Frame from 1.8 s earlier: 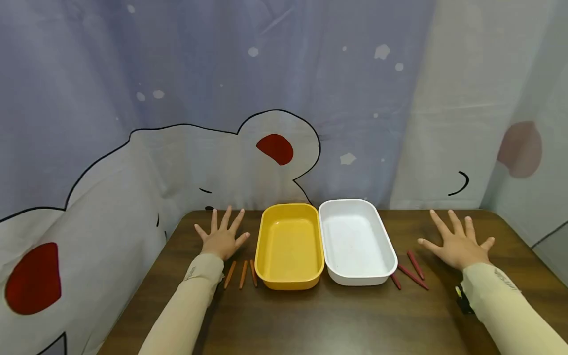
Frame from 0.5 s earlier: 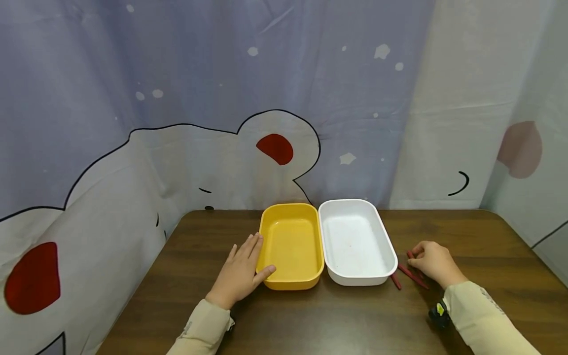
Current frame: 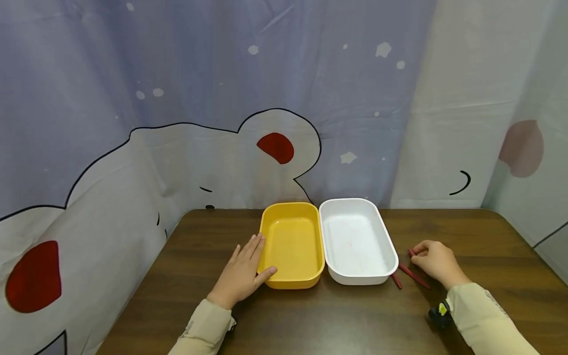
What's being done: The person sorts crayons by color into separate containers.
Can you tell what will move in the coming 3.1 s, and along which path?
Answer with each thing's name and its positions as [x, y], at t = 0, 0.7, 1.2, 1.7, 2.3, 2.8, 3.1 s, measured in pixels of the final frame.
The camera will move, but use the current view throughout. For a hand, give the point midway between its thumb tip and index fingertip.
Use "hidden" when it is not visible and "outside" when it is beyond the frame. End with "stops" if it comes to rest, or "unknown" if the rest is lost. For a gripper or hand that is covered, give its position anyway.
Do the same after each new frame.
dark red crayon: [414, 258] [412, 251] [387, 242] [355, 243] [336, 257] stops
right hand: [408, 254] [401, 242] [377, 232] [347, 235] [335, 247] [344, 240] [356, 238]

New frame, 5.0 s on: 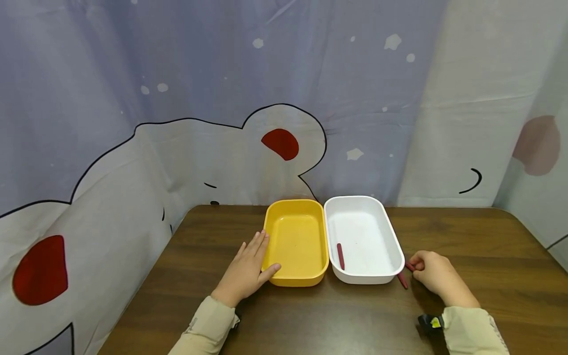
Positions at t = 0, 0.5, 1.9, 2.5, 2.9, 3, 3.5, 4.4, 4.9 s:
dark red crayon: [412, 268] [417, 263] [376, 248] [362, 253] [359, 257] stops
right hand: [407, 266] [410, 259] [367, 237] [354, 245] [358, 244] [359, 243] [366, 239] [403, 243] [397, 260]

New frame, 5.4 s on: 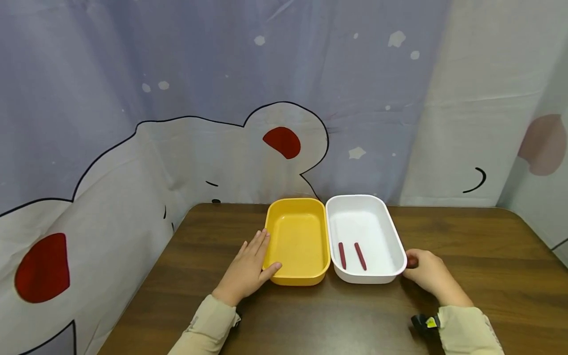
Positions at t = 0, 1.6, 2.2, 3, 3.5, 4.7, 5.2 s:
dark red crayon: [402, 275] [419, 255] [403, 248] [375, 248] [373, 257] stops
right hand: [396, 264] [412, 247] [394, 240] [369, 242] [366, 244] [376, 241] [383, 243]

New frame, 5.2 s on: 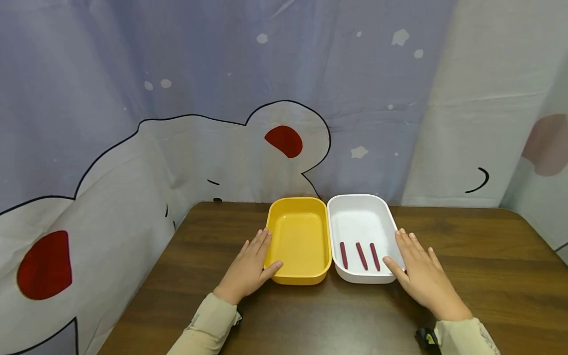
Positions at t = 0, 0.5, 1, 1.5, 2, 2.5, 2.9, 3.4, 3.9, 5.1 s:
orange crayon: hidden hidden [234, 273] [234, 273] [238, 262] [240, 260] [241, 254] [251, 251] [265, 250] [320, 258]

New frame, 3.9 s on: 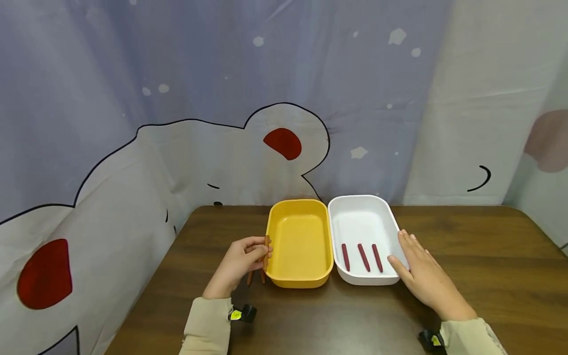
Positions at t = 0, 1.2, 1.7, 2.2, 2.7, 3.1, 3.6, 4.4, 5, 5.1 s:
orange crayon: [266, 253] [322, 260] stops
left hand: [267, 243] [308, 247] [304, 241] [279, 234] [253, 235] [248, 248] [249, 257] [249, 262] [245, 257] [245, 257]

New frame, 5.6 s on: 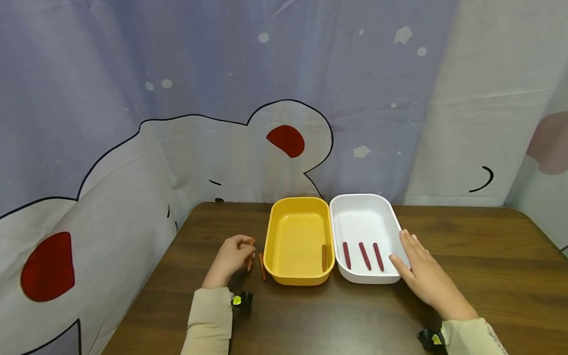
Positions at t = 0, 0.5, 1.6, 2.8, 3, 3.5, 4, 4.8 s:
orange crayon: [251, 254] [256, 248] [296, 251] [312, 259] stops
left hand: [251, 243] [258, 236] [296, 240] [279, 231] [268, 227] [255, 237] [257, 251] [258, 255]

